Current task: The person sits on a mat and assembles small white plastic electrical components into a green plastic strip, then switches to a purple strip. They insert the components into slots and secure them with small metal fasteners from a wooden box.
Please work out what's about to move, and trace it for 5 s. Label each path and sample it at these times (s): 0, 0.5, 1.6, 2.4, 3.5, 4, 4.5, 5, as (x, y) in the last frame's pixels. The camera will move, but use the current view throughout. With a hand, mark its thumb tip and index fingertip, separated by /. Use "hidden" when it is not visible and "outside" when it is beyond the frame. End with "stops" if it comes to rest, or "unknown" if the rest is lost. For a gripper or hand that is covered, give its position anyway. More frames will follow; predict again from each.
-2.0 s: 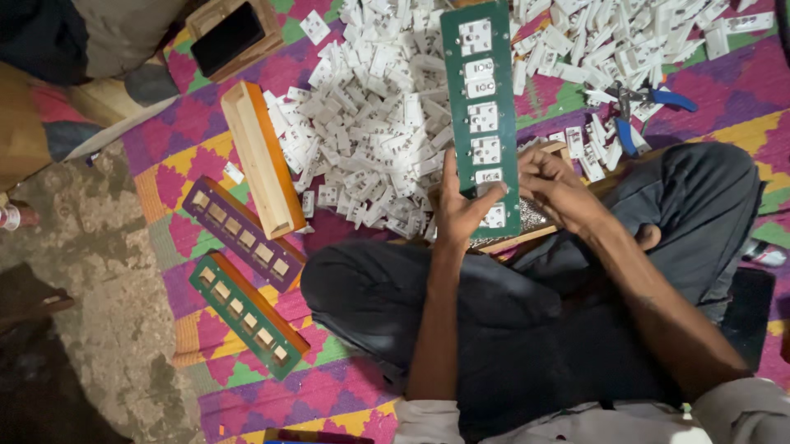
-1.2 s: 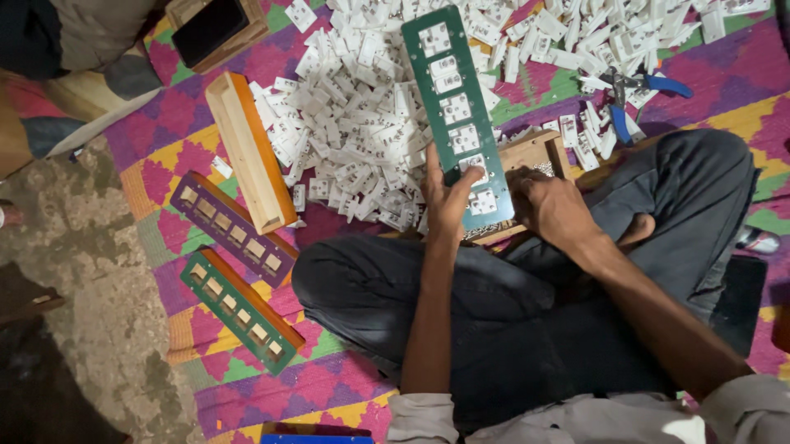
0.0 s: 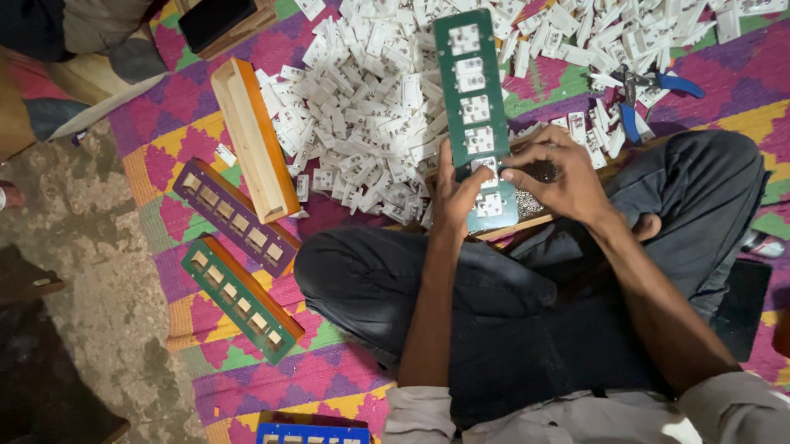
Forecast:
green strip with white switches and sockets: (476, 122) (438, 113) (494, 129) (472, 135) (499, 132) (480, 143) (486, 130) (492, 163)
left hand: (488, 170)/(467, 134) (482, 154)/(451, 126) (512, 173)/(496, 140) (496, 162)/(481, 137) (506, 175)/(493, 146) (493, 172)/(478, 139) (486, 174)/(479, 134) (506, 177)/(488, 134)
right hand: (506, 182)/(506, 164) (497, 226)/(494, 214) (522, 159)/(509, 156) (519, 198)/(516, 183) (516, 165)/(514, 160) (505, 179)/(504, 154) (491, 224)/(483, 201) (523, 157)/(523, 150)

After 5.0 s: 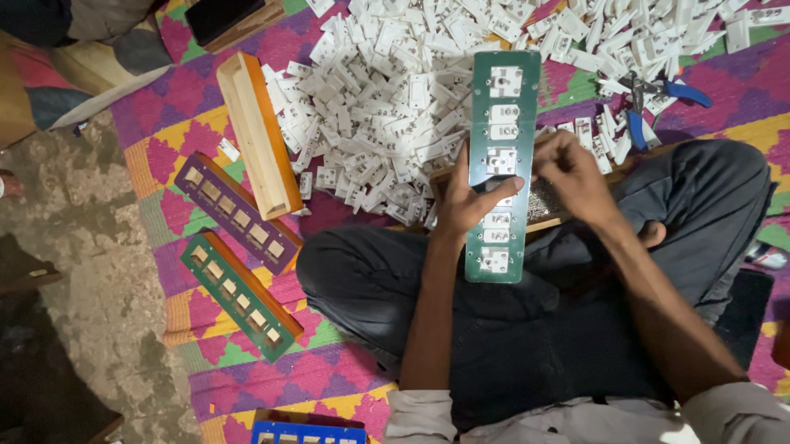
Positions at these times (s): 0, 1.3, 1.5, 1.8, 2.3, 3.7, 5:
green strip with white switches and sockets: (501, 169) (492, 169) (494, 172) (500, 172) (488, 175) (503, 188) (484, 188)
left hand: (515, 184)/(498, 140) (510, 173)/(490, 143) (515, 179)/(494, 143) (519, 186)/(496, 146) (508, 179)/(488, 141) (520, 192)/(511, 150) (501, 176)/(481, 148)
right hand: (532, 163)/(532, 156) (535, 173)/(536, 166) (525, 166)/(519, 160) (523, 167)/(519, 163) (507, 184)/(512, 165) (548, 151)/(541, 139) (536, 198)/(533, 173)

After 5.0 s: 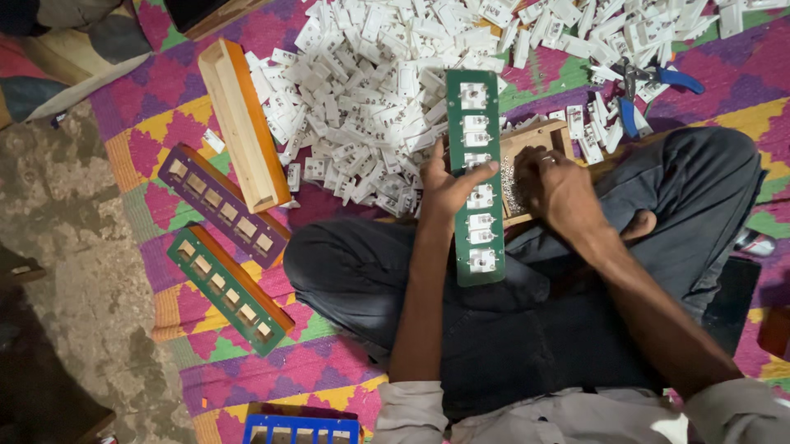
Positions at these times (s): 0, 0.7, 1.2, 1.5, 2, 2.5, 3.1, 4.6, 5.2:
green strip with white switches and sockets: (476, 179) (487, 183) (487, 183) (484, 187) (483, 193) (486, 197) (488, 200) (481, 207) (481, 209)
left hand: (494, 167)/(473, 138) (506, 174)/(488, 142) (507, 175)/(487, 139) (501, 176)/(484, 141) (500, 181)/(482, 145) (503, 189)/(492, 135) (506, 192)/(498, 139) (501, 188)/(488, 140) (497, 190)/(488, 139)
right hand: (529, 188)/(526, 162) (523, 149)/(519, 142) (511, 164)/(513, 155) (505, 169)/(508, 147) (501, 211)/(499, 205) (490, 219)/(483, 206) (518, 163)/(514, 153) (510, 161)/(512, 157) (508, 167)/(513, 156)

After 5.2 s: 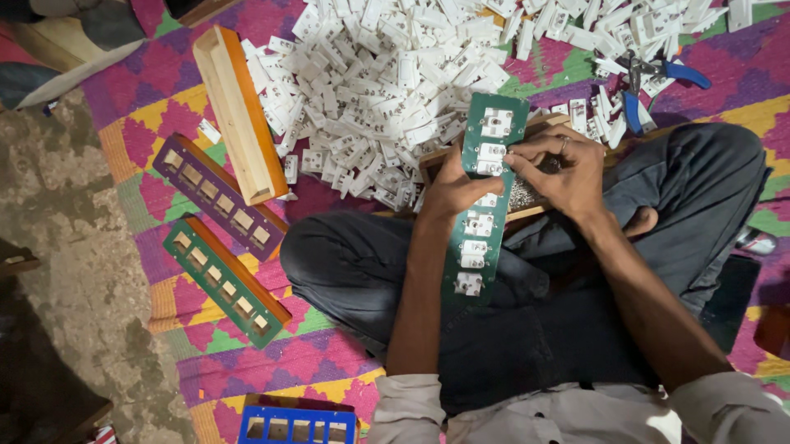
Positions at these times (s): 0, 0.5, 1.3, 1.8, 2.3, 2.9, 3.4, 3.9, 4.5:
left hand: (500, 183)/(492, 129) (498, 182)/(494, 129) (493, 183)/(490, 131) (486, 155)/(469, 121) (500, 166)/(487, 123) (491, 160)/(483, 130) (488, 162)/(471, 122) (487, 169)/(481, 129) (489, 169)/(475, 122)
right hand: (512, 159)/(518, 148) (513, 159)/(514, 146) (506, 179)/(512, 156) (502, 216)/(498, 207) (512, 132)/(502, 130) (545, 128)/(549, 141) (511, 169)/(509, 163) (503, 139)/(498, 133) (511, 133)/(508, 150)

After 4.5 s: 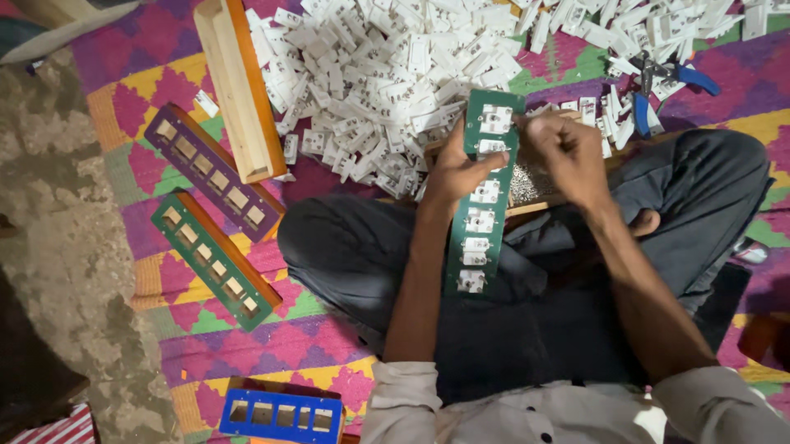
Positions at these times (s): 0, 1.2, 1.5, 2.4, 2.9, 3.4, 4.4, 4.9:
green strip with white switches and sockets: (484, 195) (237, 45) (191, 64) (338, 3) outside hidden hidden hidden
long orange-sided wooden box: (239, 91) (239, 91) (218, 75) (350, 42) outside hidden hidden hidden
purple slotted strip: (211, 173) (211, 173) (211, 173) (211, 173) (211, 173) (211, 173) (236, 165) (236, 171)
long brown-edged wooden box: (223, 163) (223, 163) (223, 163) (223, 163) (223, 163) (230, 165) (245, 170) (239, 182)
left hand: (505, 159)/(494, 110) (292, 87)/(218, 64) (254, 97)/(213, 96) (341, 86)/(305, 43) outside (242, 123)/(227, 120) (253, 188)/(220, 170) (249, 170)/(231, 161)
right hand: (532, 122)/(526, 141) (541, 118)/(544, 115) (540, 115)/(542, 111) (546, 96)/(543, 92) (543, 90)/(541, 89) (532, 88)/(529, 87) (521, 89)/(528, 95) (527, 98)/(526, 100)

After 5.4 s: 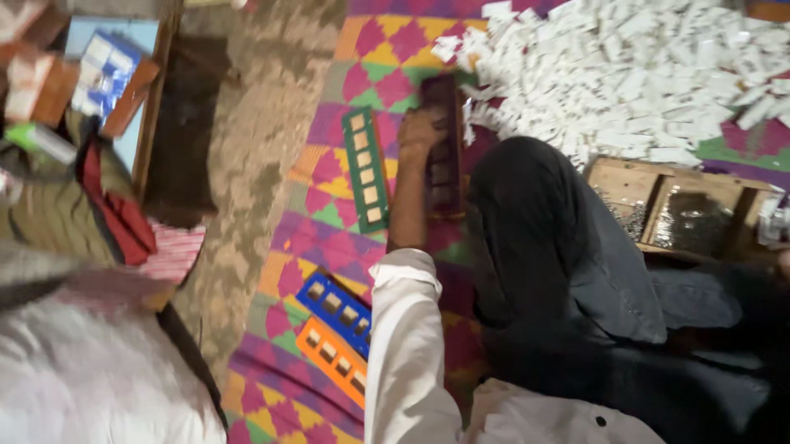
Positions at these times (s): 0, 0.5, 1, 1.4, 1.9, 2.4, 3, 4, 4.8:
purple slotted strip: (441, 146) (435, 134) outside outside outside outside outside outside (775, 78)
small white plastic socket: hidden hidden hidden hidden hidden outside (757, 165) (731, 185) (714, 162)
left hand: (446, 127)/(443, 111) (426, 99)/(427, 95) outside (752, 61)/(748, 22) (681, 4)/(694, 6) (725, 70)/(758, 57) (741, 157)/(780, 113) (744, 205)/(750, 174) (726, 184)/(724, 148)

